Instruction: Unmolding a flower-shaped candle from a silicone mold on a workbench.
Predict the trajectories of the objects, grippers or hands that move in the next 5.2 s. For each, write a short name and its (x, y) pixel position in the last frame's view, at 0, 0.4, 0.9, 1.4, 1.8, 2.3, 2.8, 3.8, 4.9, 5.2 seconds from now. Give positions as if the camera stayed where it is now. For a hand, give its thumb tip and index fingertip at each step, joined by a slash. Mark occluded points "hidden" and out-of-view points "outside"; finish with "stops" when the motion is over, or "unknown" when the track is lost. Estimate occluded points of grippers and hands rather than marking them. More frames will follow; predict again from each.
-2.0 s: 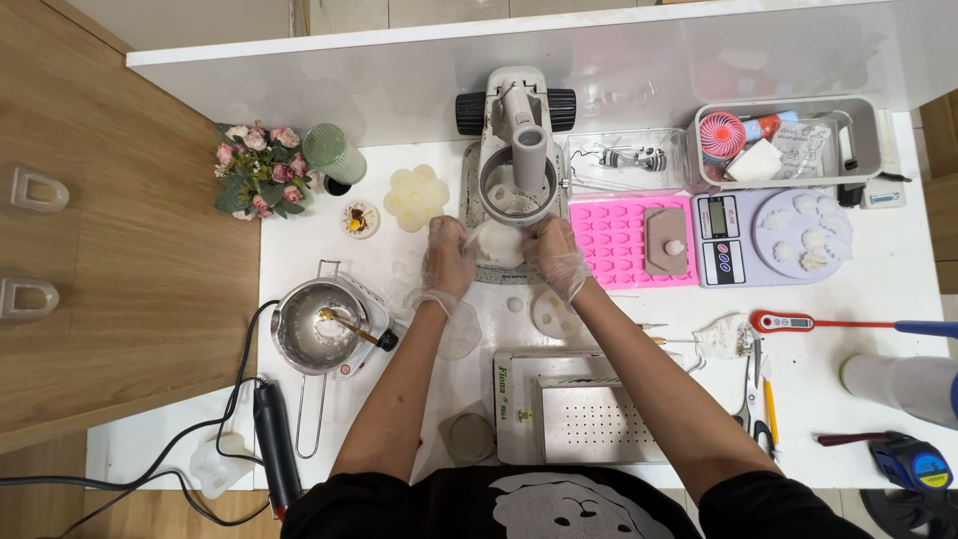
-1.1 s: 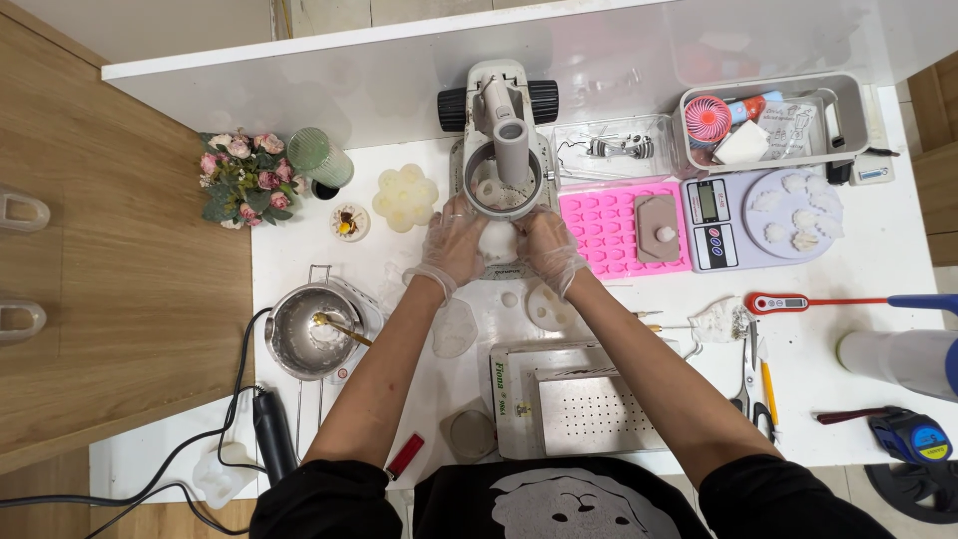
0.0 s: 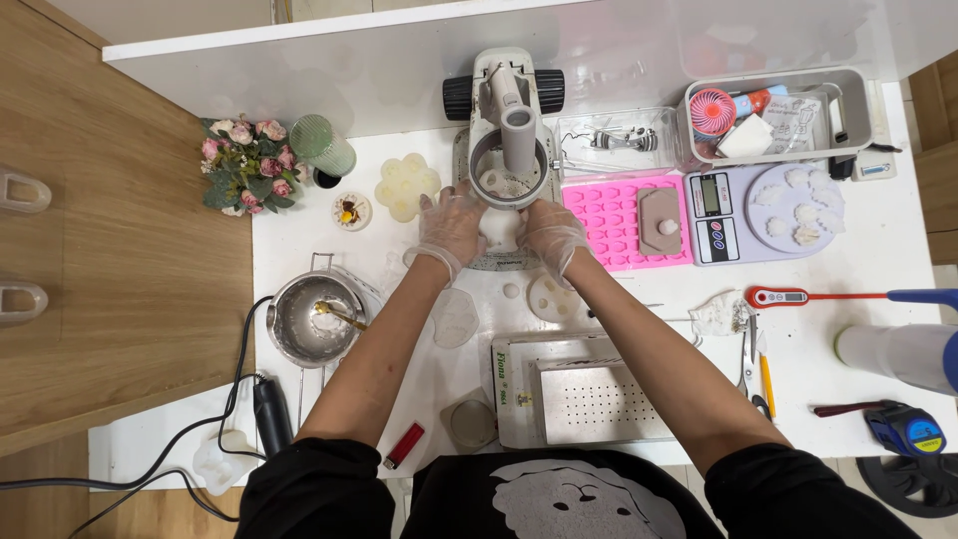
white flower-shaped candle: (500, 226) (501, 226) (501, 228) (500, 224) (496, 224) (494, 225) (490, 281) (487, 387) (492, 336) (502, 327)
translucent silicone mold: (500, 237) (501, 237) (501, 237) (500, 234) (498, 234) (495, 232) (493, 284) (483, 379) (488, 329) (499, 320)
left hand: (480, 246)/(484, 200) (476, 238)/(487, 194) (470, 238)/(484, 199) (470, 239)/(485, 197) (472, 239)/(486, 196) (473, 236)/(462, 193) (483, 300)/(475, 256) (449, 379)/(459, 341) (455, 312)/(457, 294) (458, 308)/(463, 293)
right hand: (523, 235)/(526, 220) (530, 231)/(527, 212) (537, 236)/(524, 211) (540, 237)/(529, 213) (533, 236)/(524, 217) (522, 233)/(515, 208) (520, 286)/(505, 246) (518, 370)/(511, 347) (523, 331)/(507, 302) (530, 303)/(523, 284)

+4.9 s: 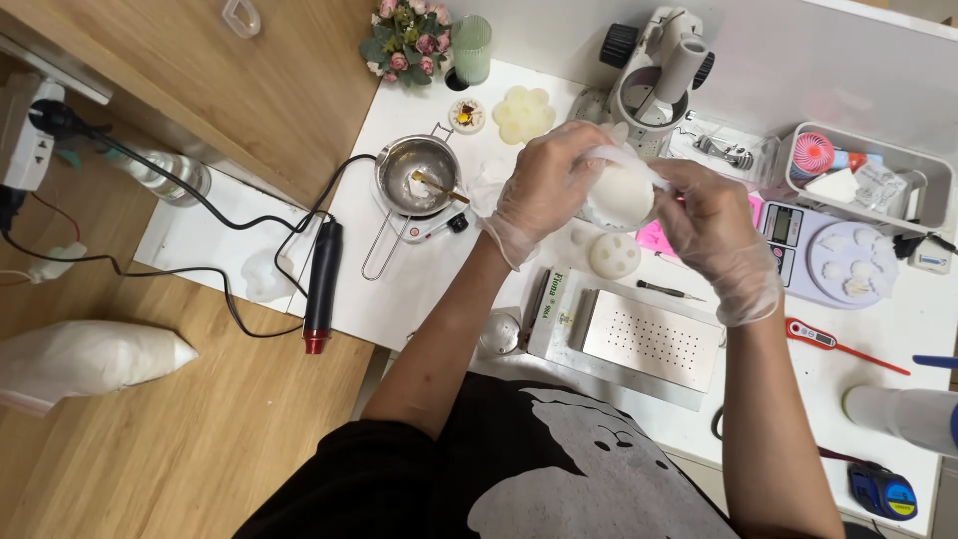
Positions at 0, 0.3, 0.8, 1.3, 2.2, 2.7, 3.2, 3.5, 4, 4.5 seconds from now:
white flower-shaped candle: (620, 193) (628, 192) (654, 181) (650, 194) (616, 185) (605, 174) (606, 177) (606, 180) (601, 174) (602, 171)
translucent silicone mold: (620, 186) (628, 185) (654, 173) (652, 186) (614, 193) (603, 180) (604, 183) (604, 188) (600, 182) (601, 180)
left hand: (600, 160)/(610, 144) (603, 159)/(611, 149) (613, 141)/(626, 129) (603, 150)/(627, 141) (595, 174)/(590, 160) (587, 169)/(577, 149) (583, 179)/(579, 154) (581, 172)/(586, 169) (579, 165)/(582, 158) (587, 178)/(596, 147)
right hand: (651, 193)/(647, 166) (666, 172)/(657, 165) (728, 162)/(721, 153) (722, 178)/(722, 172) (642, 172)/(639, 174) (633, 168)/(634, 173) (632, 167)/(634, 167) (632, 165)/(635, 162) (627, 178)/(629, 171) (627, 185)/(628, 180)

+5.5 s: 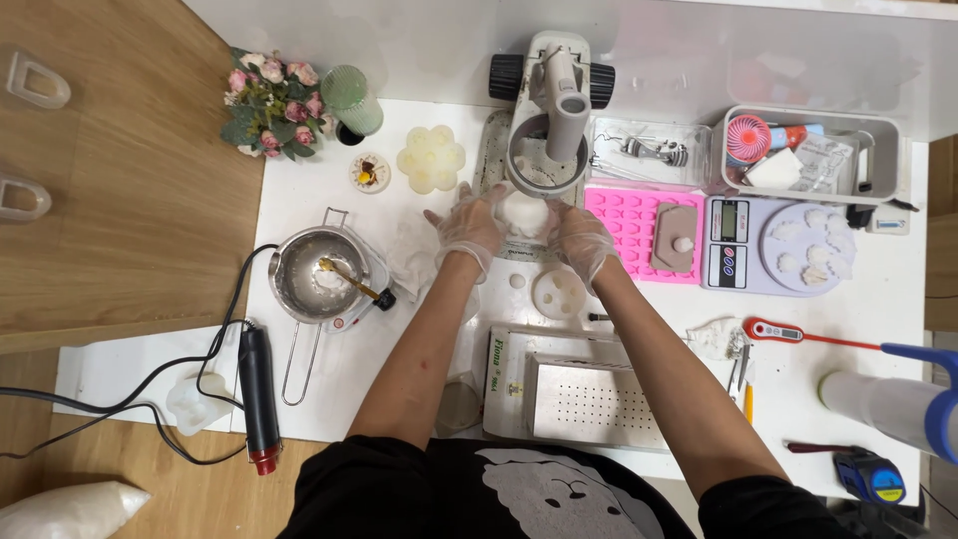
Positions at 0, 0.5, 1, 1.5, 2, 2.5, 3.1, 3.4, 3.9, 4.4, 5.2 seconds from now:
white flower-shaped candle: (524, 211) (523, 219) (527, 223) (525, 229) (541, 220) (542, 219) (538, 227) (534, 229) (529, 229) (528, 231) (530, 223)
translucent silicone mold: (524, 222) (523, 233) (525, 242) (522, 252) (538, 244) (537, 246) (534, 252) stops
left hand: (505, 227)/(505, 183) (492, 233)/(507, 194) (497, 236)/(510, 199) (497, 245)/(507, 204) (510, 245)/(512, 204) (510, 246)/(513, 204) (511, 250)/(513, 212) stops
right hand: (563, 241)/(557, 211) (559, 239)/(556, 218) (556, 248)/(546, 213) (549, 248)/(548, 225) (556, 251)/(557, 224) (559, 245)/(562, 224) (554, 249)/(552, 224) (554, 248)/(550, 219) (554, 242)/(562, 215) (554, 249)/(559, 239) (557, 228)/(550, 231)

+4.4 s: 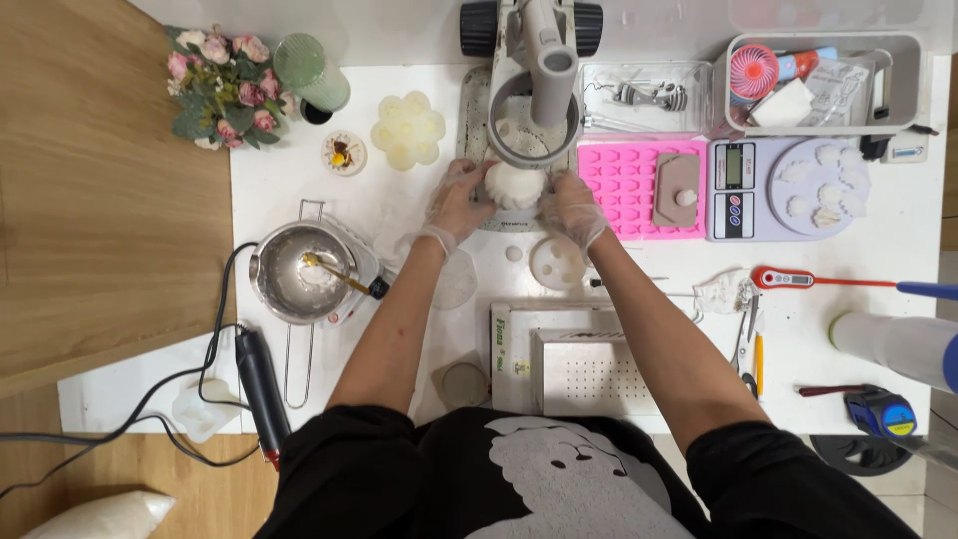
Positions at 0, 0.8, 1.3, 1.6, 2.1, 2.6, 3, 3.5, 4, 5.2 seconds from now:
white flower-shaped candle: (515, 183) (516, 174) (513, 167) (504, 170) (511, 171) (515, 172) (532, 179) (534, 175) (520, 175) (462, 175)
left hand: (493, 208)/(492, 161) (498, 206)/(492, 163) (492, 194)/(487, 151) (485, 194)/(483, 151) (487, 197)/(488, 157) (490, 201)/(491, 156) (509, 204)/(502, 158) (509, 204)/(507, 157) (517, 208)/(495, 134) (427, 198)/(475, 161)
right hand: (545, 199)/(549, 188) (546, 176)/(540, 180) (539, 180)/(527, 180) (534, 182)/(525, 181) (534, 185)/(521, 173) (528, 185)/(518, 174) (538, 182)/(527, 176) (540, 172)/(529, 168) (535, 191)/(541, 184) (566, 204)/(565, 196)

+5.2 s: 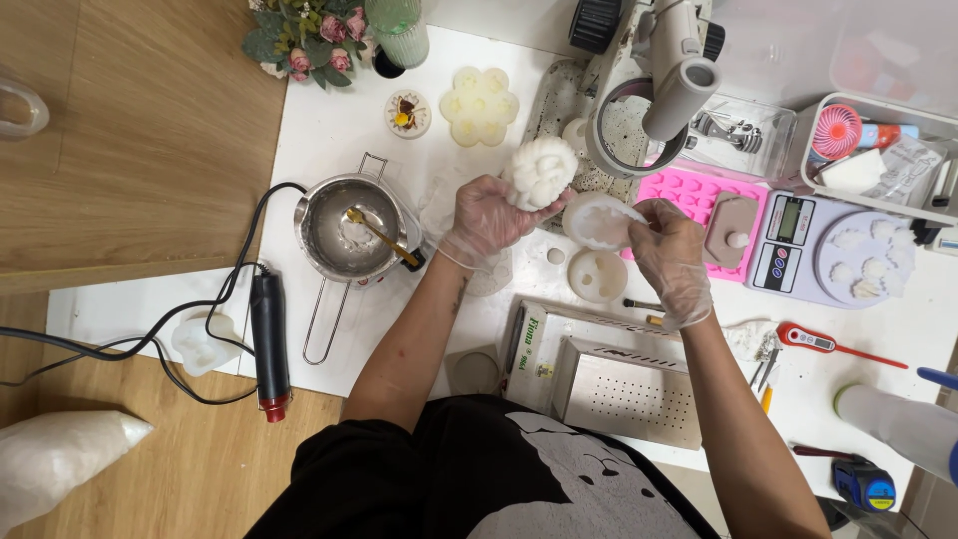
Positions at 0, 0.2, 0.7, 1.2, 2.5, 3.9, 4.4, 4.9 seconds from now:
white flower-shaped candle: (542, 171) (543, 178) (546, 185) (542, 190) (543, 196) (545, 250) (495, 225) (497, 220)
translucent silicone mold: (599, 222) (610, 218) (627, 215) (630, 226) (602, 211) (602, 211) (595, 198) (619, 217)
left hand: (502, 186)/(555, 160) (495, 178)/(555, 164) (513, 164)/(560, 166) (509, 171)/(556, 172) (540, 123)/(565, 211) (531, 188)/(579, 254) (470, 188)/(513, 212) (474, 186)/(513, 203)
right hand: (636, 224)/(634, 216) (647, 224)/(642, 217) (664, 232)/(655, 221) (674, 239)/(666, 226) (642, 178)/(649, 179) (706, 243)/(680, 217) (610, 203)/(607, 200) (640, 237)/(626, 223)

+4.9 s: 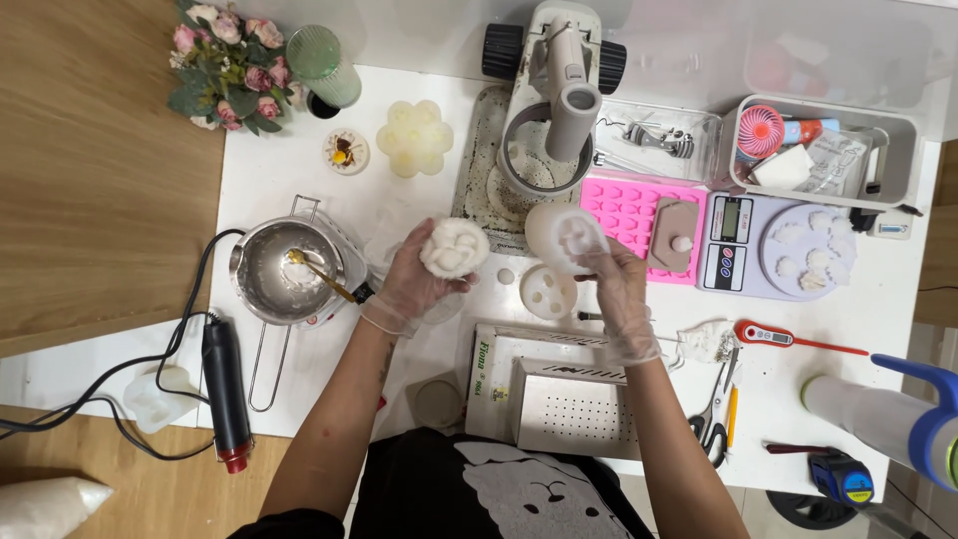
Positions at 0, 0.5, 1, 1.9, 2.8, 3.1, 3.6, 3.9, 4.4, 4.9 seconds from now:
white flower-shaped candle: (454, 249) (464, 252) (478, 256) (507, 199) (509, 195) (516, 195) (522, 203) (528, 211) (521, 216) (512, 201)
left hand: (427, 219)/(468, 231) (428, 218)/(484, 239) (430, 206)/(505, 246) (495, 158)/(530, 175) (495, 152)/(530, 171) (501, 155)/(534, 170) (505, 157)/(540, 176) (512, 168)/(550, 196) (511, 174)/(543, 201) (495, 156)/(528, 168)
right hand: (592, 253)/(580, 241) (577, 233)/(567, 226) (582, 212)/(600, 197) (605, 233)/(598, 212) (553, 265)/(534, 205) (539, 267)/(531, 204) (558, 211)/(558, 193) (576, 194)/(549, 194) (572, 209)/(551, 203) (570, 203)/(592, 170)

